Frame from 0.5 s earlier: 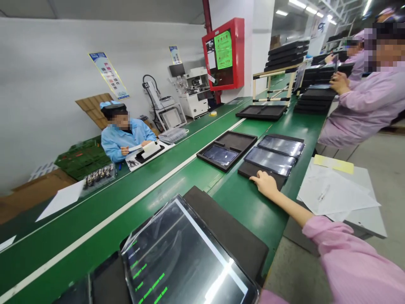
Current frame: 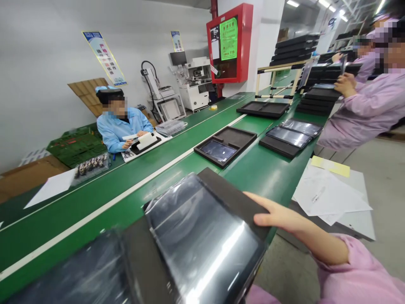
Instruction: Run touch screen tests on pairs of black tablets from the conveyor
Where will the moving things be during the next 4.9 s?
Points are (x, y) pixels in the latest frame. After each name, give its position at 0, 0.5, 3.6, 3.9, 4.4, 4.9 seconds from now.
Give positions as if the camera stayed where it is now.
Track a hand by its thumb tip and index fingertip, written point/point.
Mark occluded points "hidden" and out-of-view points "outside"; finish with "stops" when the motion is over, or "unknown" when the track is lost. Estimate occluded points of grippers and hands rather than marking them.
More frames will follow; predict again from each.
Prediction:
black tray with two tablets: (142, 262) (230, 177) (265, 171) stops
right hand: (248, 205)/(232, 198) (274, 164)/(278, 165) outside outside/(151, 300) outside (188, 251)/(172, 224)

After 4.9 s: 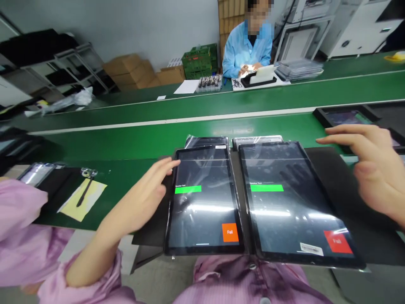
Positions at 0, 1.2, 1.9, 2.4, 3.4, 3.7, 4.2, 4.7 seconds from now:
left hand: (168, 185)/(181, 164) (208, 147)/(206, 149) (220, 146)/(214, 149) (231, 139)/(215, 143) (216, 138)/(218, 141) (227, 163)/(228, 167) (228, 159)/(230, 166) (226, 165)/(231, 161)
right hand: (357, 169)/(310, 143) (312, 127)/(279, 141) (299, 126)/(277, 135) (277, 131)/(293, 136) (295, 150)/(295, 139) (303, 172)/(299, 163) (308, 172)/(303, 162) (309, 159)/(305, 148)

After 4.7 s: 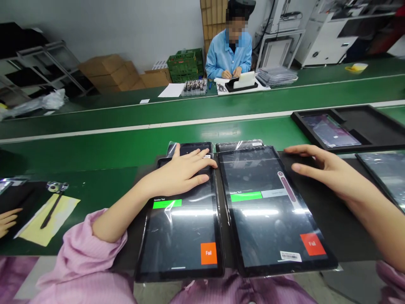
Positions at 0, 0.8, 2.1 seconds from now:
left hand: (209, 174)/(214, 169) (213, 176)/(213, 171) (162, 302)/(210, 264)
right hand: (287, 164)/(283, 153) (302, 163)/(285, 164) (317, 197)/(287, 184)

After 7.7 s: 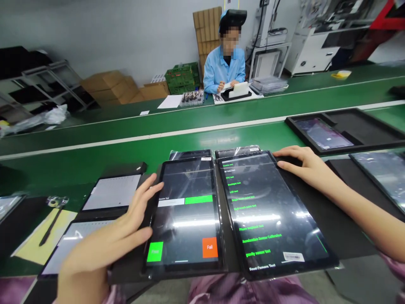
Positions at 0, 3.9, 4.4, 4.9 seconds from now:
black tray with two tablets: (224, 214) hidden (399, 183) outside

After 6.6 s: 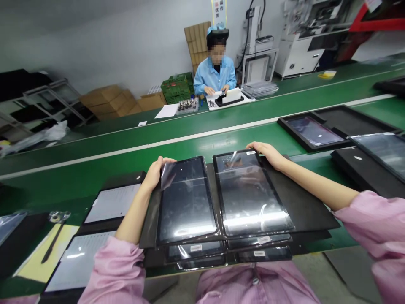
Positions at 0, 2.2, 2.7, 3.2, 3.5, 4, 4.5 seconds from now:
black tray with two tablets: (215, 201) (209, 190) (217, 209) stops
right hand: (250, 144)/(244, 152) (250, 146)/(246, 141) (262, 193)/(244, 184) (247, 214)/(236, 207) (271, 202)/(243, 186) (270, 227)/(242, 209) unknown

